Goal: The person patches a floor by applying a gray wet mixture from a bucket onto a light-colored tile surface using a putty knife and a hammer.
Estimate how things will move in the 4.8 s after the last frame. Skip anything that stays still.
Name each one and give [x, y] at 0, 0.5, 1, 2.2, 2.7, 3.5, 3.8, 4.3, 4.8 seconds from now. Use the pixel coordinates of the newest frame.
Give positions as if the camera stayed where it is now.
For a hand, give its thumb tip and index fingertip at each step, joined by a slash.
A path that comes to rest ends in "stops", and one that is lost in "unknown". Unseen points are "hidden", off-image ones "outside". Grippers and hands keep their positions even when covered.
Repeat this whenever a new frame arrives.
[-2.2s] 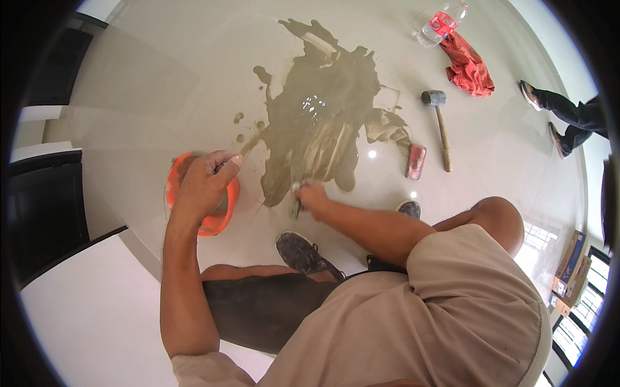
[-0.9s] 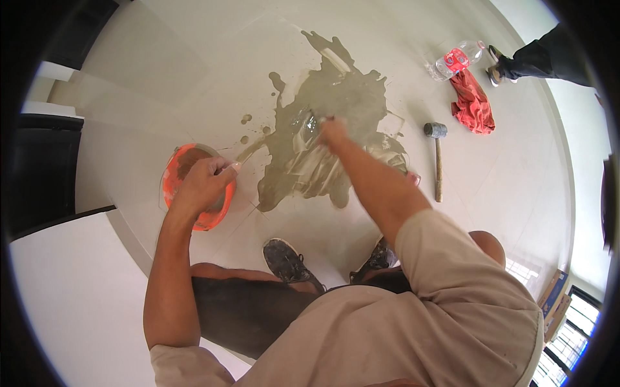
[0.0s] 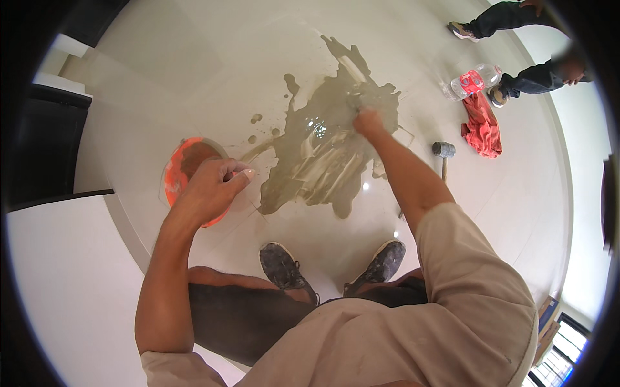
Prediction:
putty knife with green handle: [357, 107] [344, 101] [309, 146] [234, 164] [233, 163] [228, 171] [226, 172] [231, 165] [226, 168]
rubber mallet with wooden handle: [445, 168] [445, 168] [445, 168] [421, 135] [400, 71] [364, 82] [370, 89] [367, 97] [357, 91]
left hand: [244, 177]/[238, 178] [240, 185]/[234, 186] [265, 171]/[255, 180] [245, 173]/[233, 186] [244, 171]/[233, 186] [238, 181]/[225, 191] [236, 180]/[222, 195] [238, 173]/[231, 185] [239, 177]/[229, 186]
right hand: [351, 121]/[351, 118] [347, 109]/[349, 109] [318, 147]/[326, 140] [418, 135]/[418, 142] [388, 60]/[387, 63] [356, 74]/[352, 77] [357, 75]/[365, 85] [359, 116]/[358, 113] [356, 122]/[364, 102]

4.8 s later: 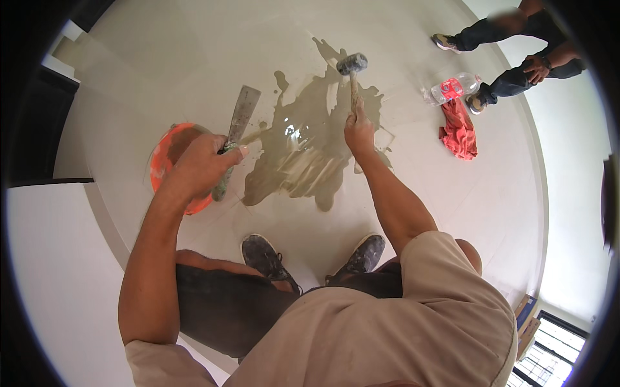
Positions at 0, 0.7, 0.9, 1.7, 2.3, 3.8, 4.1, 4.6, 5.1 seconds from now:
putty knife with green handle: [232, 143] [247, 148] [240, 150] [239, 154] [242, 152] [251, 147] [248, 150] stops
rubber mallet with wooden handle: [355, 90] [357, 102] [360, 84] [352, 81] [360, 84] [359, 107] [352, 104] [361, 91] [355, 85]
left hand: [245, 152]/[231, 162] [256, 159]/[242, 169] [247, 161]/[234, 172] [245, 167]/[234, 173] [246, 167]/[235, 174] [252, 161]/[236, 172] stops

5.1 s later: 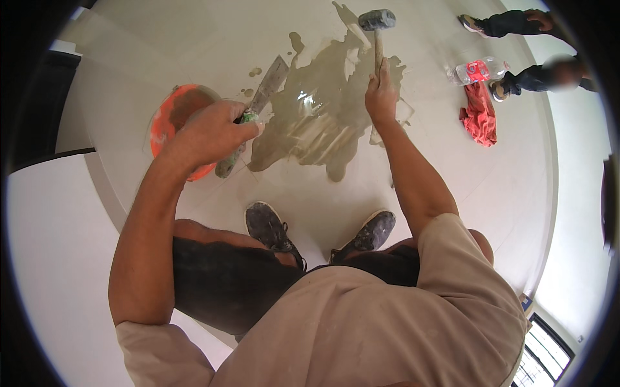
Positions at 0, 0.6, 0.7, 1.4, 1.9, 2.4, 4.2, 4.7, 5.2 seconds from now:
rubber mallet with wooden handle: [379, 50] [383, 63] [370, 66] [377, 72] [384, 59] [381, 55] [371, 54] [377, 60] [384, 65]
right hand: [370, 78]/[382, 61] [370, 81]/[383, 65] [370, 85]/[379, 69] [370, 85]/[385, 69] [373, 83]/[387, 68] [370, 83]/[382, 71] [362, 76]/[362, 90] [366, 86]/[377, 90] [374, 85]/[384, 92]

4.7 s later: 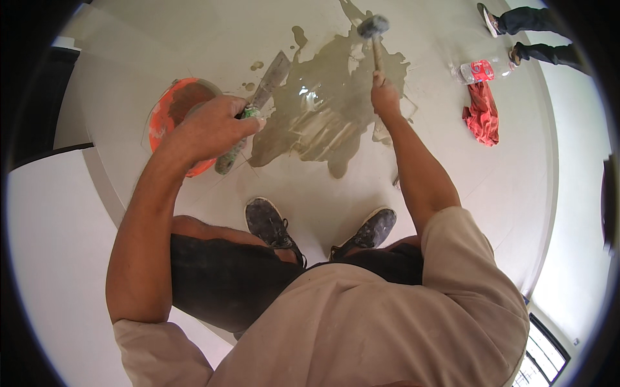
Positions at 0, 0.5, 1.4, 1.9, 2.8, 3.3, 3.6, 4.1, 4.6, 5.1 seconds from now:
putty knife with green handle: [251, 110] [255, 106] [246, 113] [244, 113] [245, 112] [243, 114] [248, 111] [261, 108] [260, 111] [272, 102]
rubber mallet with wooden handle: [378, 55] [385, 61] [380, 47] [373, 53] [378, 63] [376, 57] [372, 66] [399, 106] [396, 125] [389, 104]
left hand: [257, 124]/[242, 135] [261, 119]/[246, 129] [250, 127]/[237, 136] [249, 127]/[236, 136] [250, 125]/[238, 134] [247, 126]/[233, 137] [254, 124]/[236, 135] [267, 120]/[252, 129] [267, 123]/[251, 134] [276, 116]/[260, 123]
right hand: [366, 81]/[376, 86] [374, 80]/[384, 88] [374, 71]/[374, 80] [361, 78]/[372, 84] [369, 81]/[370, 90] [364, 82]/[369, 91] [371, 82]/[374, 91] [392, 121]/[390, 130] [392, 136]/[381, 150] [381, 127]/[384, 133]

